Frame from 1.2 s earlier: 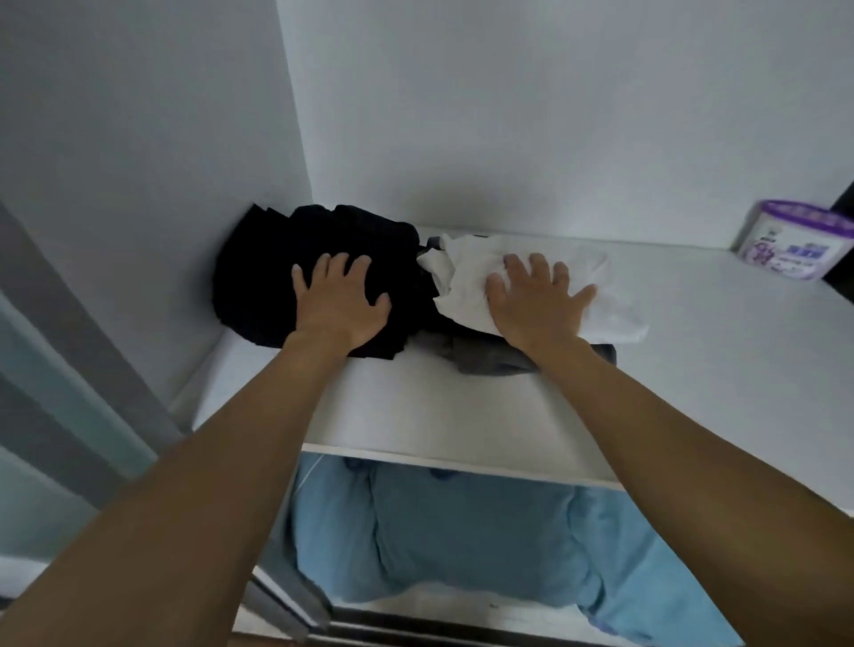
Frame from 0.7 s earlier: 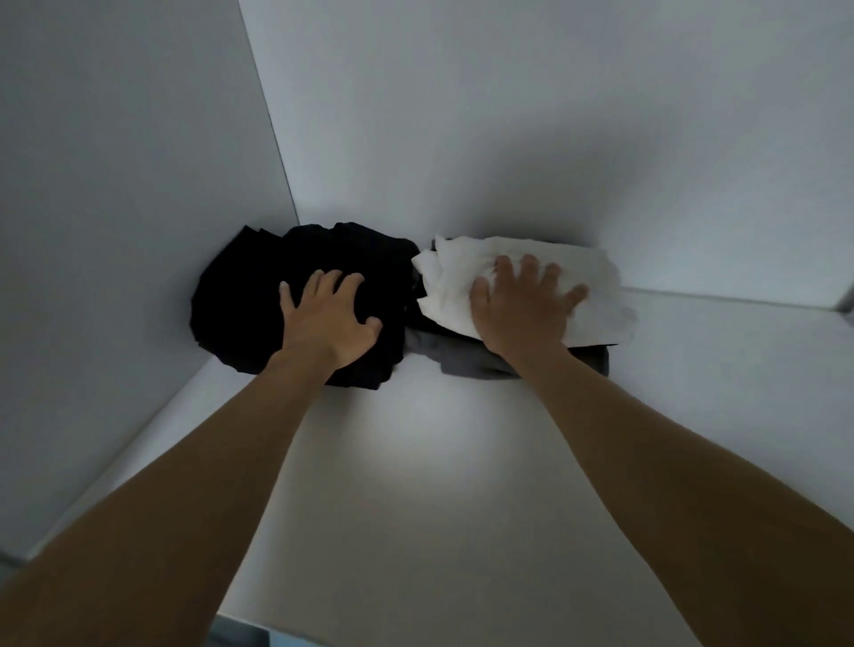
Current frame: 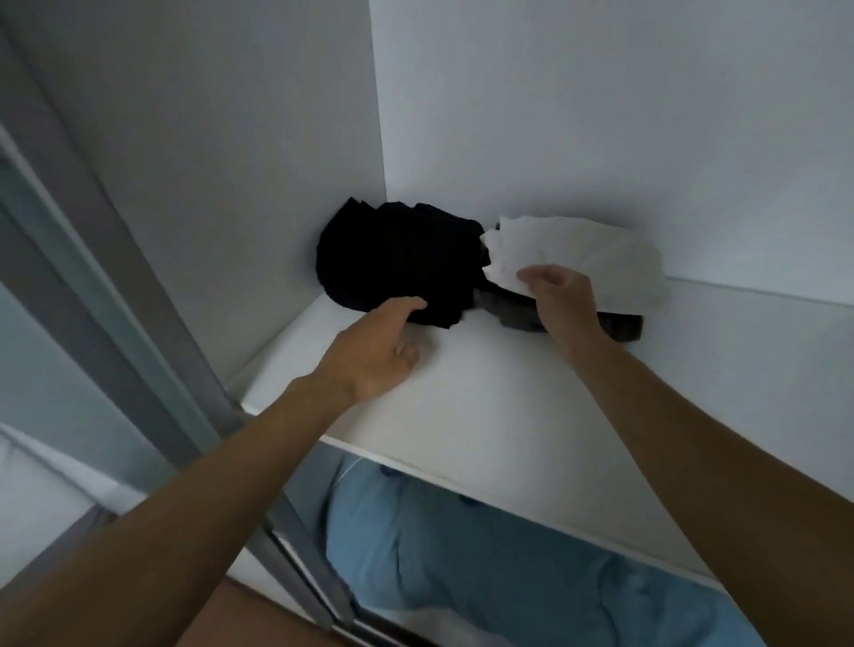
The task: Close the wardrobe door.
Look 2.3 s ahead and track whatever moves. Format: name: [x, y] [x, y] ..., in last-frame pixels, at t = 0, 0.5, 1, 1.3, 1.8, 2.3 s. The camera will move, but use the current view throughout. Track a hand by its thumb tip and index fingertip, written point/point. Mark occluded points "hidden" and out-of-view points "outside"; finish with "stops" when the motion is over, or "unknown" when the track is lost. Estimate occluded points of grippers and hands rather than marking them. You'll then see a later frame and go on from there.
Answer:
sliding wardrobe door with frosted glass panel: hidden [84, 319] [98, 330] [135, 336] [351, 409] [663, 480]
left hand: [413, 346]/[420, 300] [132, 435]/[132, 382] [169, 456]/[186, 441] [291, 422]/[269, 462] [728, 568]/[658, 582] outside
right hand: [532, 286]/[515, 278] [60, 290]/[113, 218] [113, 293]/[133, 294] [229, 321]/[260, 306] [779, 458]/[764, 410] outside

